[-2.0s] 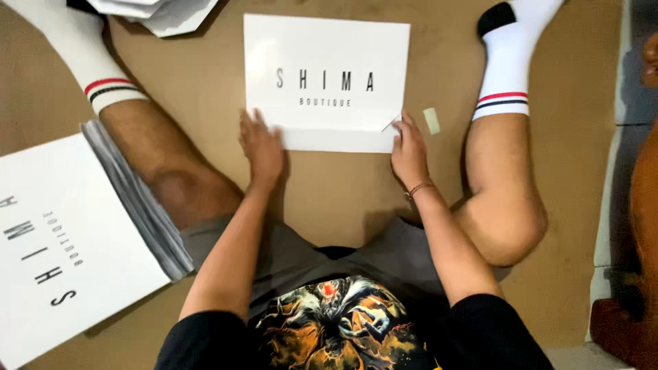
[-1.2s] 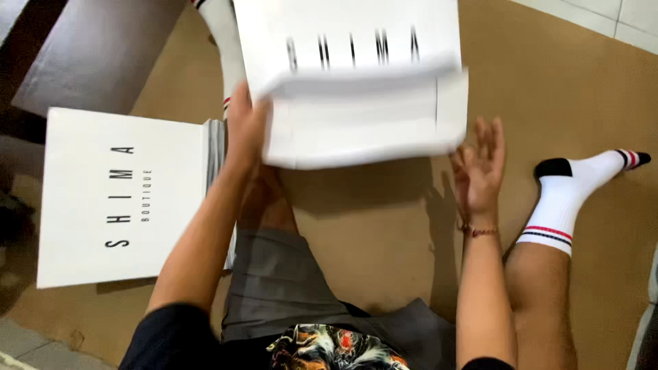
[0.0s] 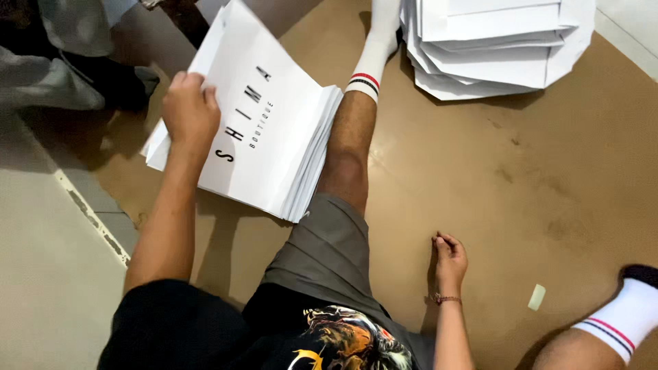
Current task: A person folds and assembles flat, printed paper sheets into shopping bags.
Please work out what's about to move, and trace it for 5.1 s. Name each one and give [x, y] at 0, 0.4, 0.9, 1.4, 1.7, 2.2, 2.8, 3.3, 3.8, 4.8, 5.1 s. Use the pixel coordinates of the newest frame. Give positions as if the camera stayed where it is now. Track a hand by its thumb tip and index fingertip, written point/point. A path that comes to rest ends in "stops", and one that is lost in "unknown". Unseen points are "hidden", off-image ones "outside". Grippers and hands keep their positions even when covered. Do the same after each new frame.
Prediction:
white SHIMA paper bag: [247, 115] [421, 92] [477, 231] [404, 220] [409, 221] [405, 219] [404, 219] [411, 213] [422, 214] [538, 217] [523, 221]
small pale green creasing tool: [537, 297] [537, 297] [537, 297] [537, 297] [537, 297] [537, 297] [512, 266] [492, 240] hidden hidden [564, 284]
left hand: [208, 91]/[199, 87] [413, 144]/[407, 143] [459, 205]/[464, 177] [479, 240]/[494, 231] [486, 237]/[502, 232] [482, 238]/[497, 237] [479, 243]/[492, 236] [482, 250]/[501, 225] [493, 258]/[495, 255] [494, 231]/[525, 240] [473, 259]/[482, 239]
right hand: [440, 240]/[442, 236] [457, 225]/[473, 210] [520, 274]/[545, 280] [479, 246]/[480, 249] [507, 254]/[509, 244] [487, 262]/[486, 245] [527, 286]/[534, 272] [507, 245]/[501, 237] [474, 265]/[503, 264] [567, 305]/[579, 295] [538, 298]/[548, 296]

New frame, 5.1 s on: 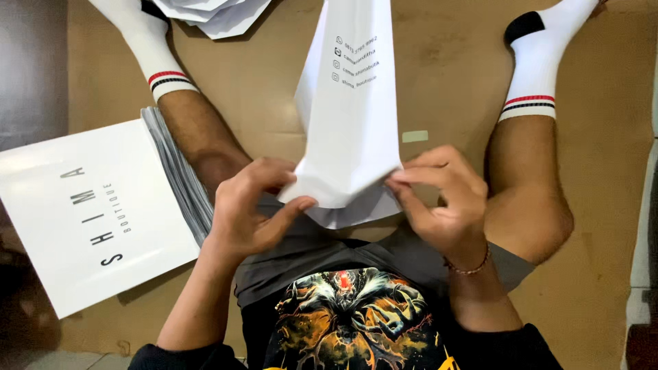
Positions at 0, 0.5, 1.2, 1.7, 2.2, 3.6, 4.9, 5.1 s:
white SHIMA paper bag: [350, 108] [331, 116] [356, 112] [360, 96] [328, 94] [325, 99] [330, 104] [329, 103]
small pale green creasing tool: [414, 136] [414, 136] [414, 136] [414, 136] [414, 136] [362, 176] [388, 167] [388, 167]
left hand: [310, 198]/[297, 178] [327, 225]/[305, 216] [337, 187]/[344, 169] [389, 143]/[379, 95] [384, 138]/[380, 121] [375, 136]/[379, 116] [365, 179]/[355, 125] [378, 174]/[356, 123]
right hand: [385, 182]/[387, 176] [392, 177]/[401, 165] [392, 188]/[375, 177] [427, 129]/[414, 123] [385, 145]/[389, 146] [374, 189]/[363, 181] [373, 166]/[377, 162] [375, 165]/[380, 160]

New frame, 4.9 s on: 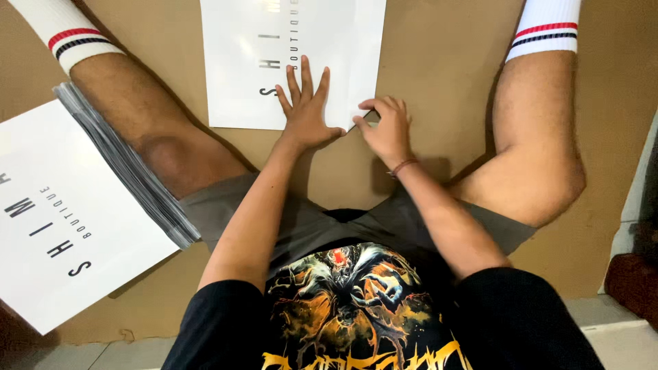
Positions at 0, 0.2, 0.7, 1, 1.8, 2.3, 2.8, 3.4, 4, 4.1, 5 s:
white SHIMA paper bag: [293, 43] [292, 42] [291, 44] [289, 46] [308, 34] [356, 5] outside outside outside [353, 1] [307, 12]
small pale green creasing tool: [371, 117] [371, 117] [373, 137] [350, 132] hidden hidden hidden hidden [427, 82] stops
left hand: [346, 134]/[327, 68] [360, 127]/[328, 65] [353, 111]/[327, 65] [350, 113]/[325, 65] [345, 137]/[339, 116] [380, 179]/[370, 96] [332, 132]/[352, 89] [270, 101]/[291, 86] [313, 120]/[315, 72] [328, 132]/[315, 74] [344, 96]/[315, 74]
right hand: [354, 118]/[357, 112] [355, 115]/[361, 110] [379, 135]/[373, 125] [348, 135]/[351, 138] [387, 106]/[379, 105] [369, 197]/[408, 100] [407, 113]/[414, 83] [462, 84]/[440, 78] [421, 98]/[418, 86] [400, 119]/[401, 88] [391, 78]/[399, 86]

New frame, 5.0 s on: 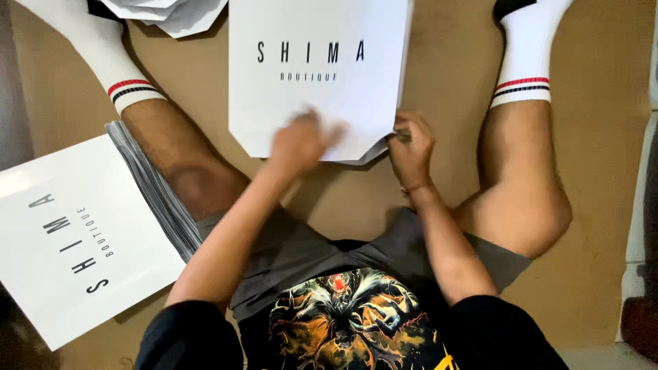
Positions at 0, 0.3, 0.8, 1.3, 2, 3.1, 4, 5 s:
white SHIMA paper bag: [317, 72] [309, 85] [307, 88] [306, 90] [306, 88] [324, 82] [332, 100] [330, 107]
small pale green creasing tool: [416, 127] [416, 127] [416, 127] [416, 127] [394, 100] [386, 154] hidden [403, 56]
left hand: [347, 138]/[322, 120] [312, 124]/[274, 106] [371, 133]/[369, 107] [371, 134]/[369, 109] [379, 144]/[365, 106] [263, 151]/[264, 119] [312, 100]/[293, 78] [305, 125]/[301, 134]
right hand: [387, 123]/[394, 130] [379, 135]/[379, 136] [386, 145]/[385, 130] [382, 143]/[377, 145] [394, 106]/[393, 100] [403, 128]/[388, 108] [378, 106]/[406, 79] [407, 71]/[401, 62]

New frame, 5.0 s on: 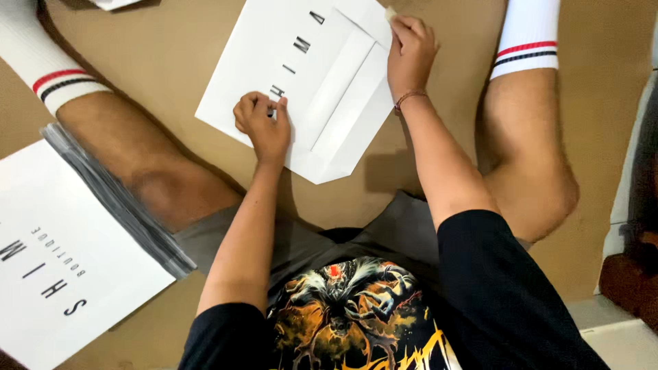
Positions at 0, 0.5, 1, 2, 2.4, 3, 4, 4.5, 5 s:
white SHIMA paper bag: [308, 77] [308, 71] [328, 77] [316, 64] [320, 51] [316, 62] outside outside outside
white SHIMA paper bag: [64, 255] [64, 255] [64, 255] [64, 255] [64, 255] [64, 255] [64, 255] [22, 249] outside
small pale green creasing tool: [391, 14] [413, 46] [433, 75] [435, 85] stops
left hand: [282, 100]/[277, 111] [283, 92]/[275, 96] [296, 103]/[268, 42] [264, 168]/[247, 127] [267, 119]/[263, 90] [301, 119]/[251, 79] outside outside outside
right hand: [395, 32]/[388, 21] [294, 194]/[290, 193] [448, 78]/[445, 63] [386, 132]/[395, 114] [349, 99]/[358, 89] [353, 123]/[367, 89] outside [284, 128]/[293, 129] [231, 132]/[233, 120]

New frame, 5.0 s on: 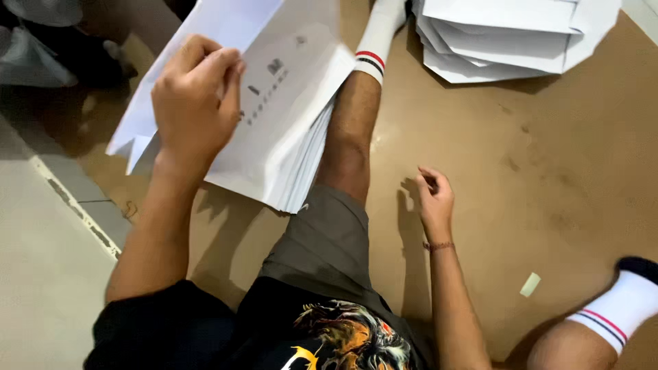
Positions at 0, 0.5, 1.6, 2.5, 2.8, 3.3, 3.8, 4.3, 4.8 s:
white SHIMA paper bag: [252, 87] [543, 165] [411, 207] [410, 204] [413, 203] [448, 213] [555, 221] [549, 208] [529, 216]
small pale green creasing tool: [529, 285] [529, 285] [529, 285] [510, 223] [485, 263] [508, 268] [542, 277] [602, 291] [602, 291]
left hand: [233, 62]/[232, 59] [510, 135]/[509, 132] [484, 224]/[505, 228] [487, 237]/[511, 211] [486, 240]/[515, 216] [533, 260]/[544, 234] [579, 313]/outside [488, 237]/[532, 242] [513, 292]/[549, 266]
right hand: [421, 176]/[422, 172] [575, 206]/[608, 214] [503, 254]/[501, 238] [520, 227]/[511, 223] [492, 265]/[485, 264] [553, 262]/[541, 252] [608, 326]/outside [581, 317]/[603, 296] [543, 314]/[569, 289]

